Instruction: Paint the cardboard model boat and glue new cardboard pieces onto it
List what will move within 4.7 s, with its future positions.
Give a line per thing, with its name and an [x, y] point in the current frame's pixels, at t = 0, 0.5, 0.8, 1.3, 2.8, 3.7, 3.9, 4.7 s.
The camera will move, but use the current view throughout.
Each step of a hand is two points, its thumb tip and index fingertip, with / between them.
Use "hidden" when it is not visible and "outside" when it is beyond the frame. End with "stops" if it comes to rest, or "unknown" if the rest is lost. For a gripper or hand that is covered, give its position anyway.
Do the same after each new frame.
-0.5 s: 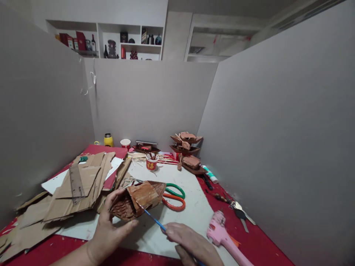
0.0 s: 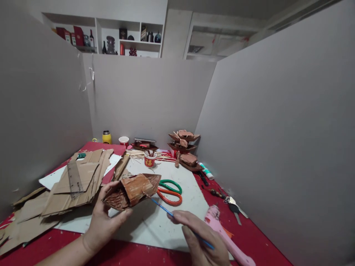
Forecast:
brown cardboard model boat: [134, 191] [135, 191] [135, 191] [138, 195] [142, 199] [140, 198] [142, 205] [138, 226]
blue paintbrush: [177, 219] [180, 211] [190, 209] [190, 213] [181, 220] [190, 209] [186, 206] [176, 222]
left hand: [127, 206]/[117, 184] [128, 206]/[118, 184] [128, 206]/[119, 184] [131, 203]/[124, 185] [132, 200]/[127, 186] [127, 195]/[125, 182] [126, 193]/[128, 183] [128, 193]/[135, 193]
right hand: [185, 225]/[177, 213] [189, 216]/[181, 208] [196, 211]/[188, 205] [197, 213]/[187, 208] [190, 226]/[179, 216] [198, 209]/[189, 207] [196, 204]/[187, 203] [185, 205]/[179, 215]

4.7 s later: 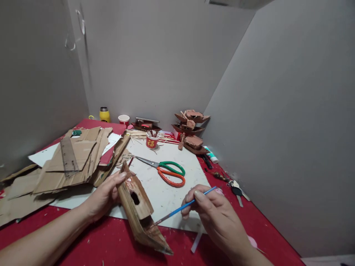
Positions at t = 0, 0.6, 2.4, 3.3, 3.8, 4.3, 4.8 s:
brown cardboard model boat: [139, 208] [127, 199] [120, 198] stops
blue paintbrush: [183, 207] [176, 124] [155, 159] [151, 182] [154, 169] [158, 168] [156, 184]
left hand: [127, 174]/[135, 174] [121, 167]/[130, 167] [117, 164]/[127, 164] stops
right hand: [195, 190]/[187, 199] [181, 117]/[179, 122] [163, 146]/[163, 152] [160, 169]/[156, 175] [163, 162]/[158, 165] [167, 164]/[162, 166] [164, 174]/[160, 180]

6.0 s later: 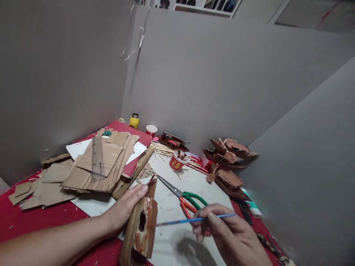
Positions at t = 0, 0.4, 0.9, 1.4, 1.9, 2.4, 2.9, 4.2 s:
brown cardboard model boat: [141, 227] [143, 232] [142, 232] [140, 227] [140, 225] [140, 226] [139, 224] [137, 217]
blue paintbrush: [194, 219] [190, 208] [192, 204] [193, 222] [189, 227] [188, 234] [189, 227] [183, 217]
left hand: [148, 186]/[156, 184] [149, 189]/[153, 184] [148, 187]/[152, 183] [142, 183]/[147, 181] [142, 182]/[151, 185] [143, 182]/[152, 187] [141, 181]/[151, 183] [138, 175]/[153, 196]
right hand: [207, 213]/[198, 218] [202, 205]/[194, 207] [205, 201]/[198, 202] [209, 217]/[202, 219] [205, 222]/[198, 225] [197, 224]/[189, 228] [204, 220]/[197, 222] [196, 207]/[188, 211]

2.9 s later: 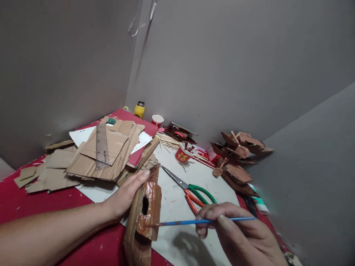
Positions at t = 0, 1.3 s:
brown cardboard model boat: [144, 214] [142, 207]
blue paintbrush: [200, 222] [194, 211]
left hand: [147, 172]/[156, 174] [143, 165]/[160, 187]
right hand: [217, 216]/[209, 217] [210, 202]/[199, 206]

